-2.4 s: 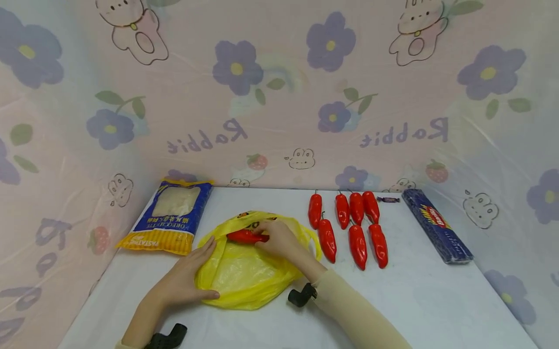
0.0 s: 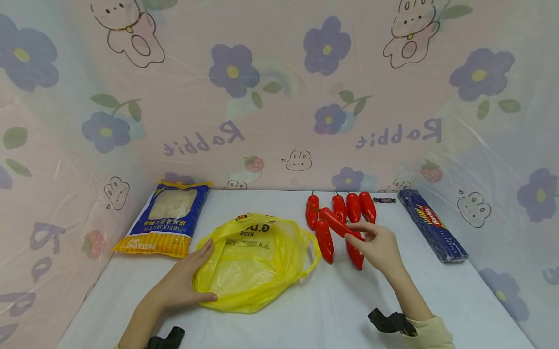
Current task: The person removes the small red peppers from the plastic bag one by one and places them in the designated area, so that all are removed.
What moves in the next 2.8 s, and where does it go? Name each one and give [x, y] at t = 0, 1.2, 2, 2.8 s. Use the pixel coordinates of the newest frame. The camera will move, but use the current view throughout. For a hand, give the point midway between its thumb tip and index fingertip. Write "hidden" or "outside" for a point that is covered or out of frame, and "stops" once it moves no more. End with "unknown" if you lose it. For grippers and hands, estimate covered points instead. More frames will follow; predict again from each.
small red pepper: [339, 226] [401, 236] stops
right hand: [350, 232] [414, 244] [406, 243] [412, 245]

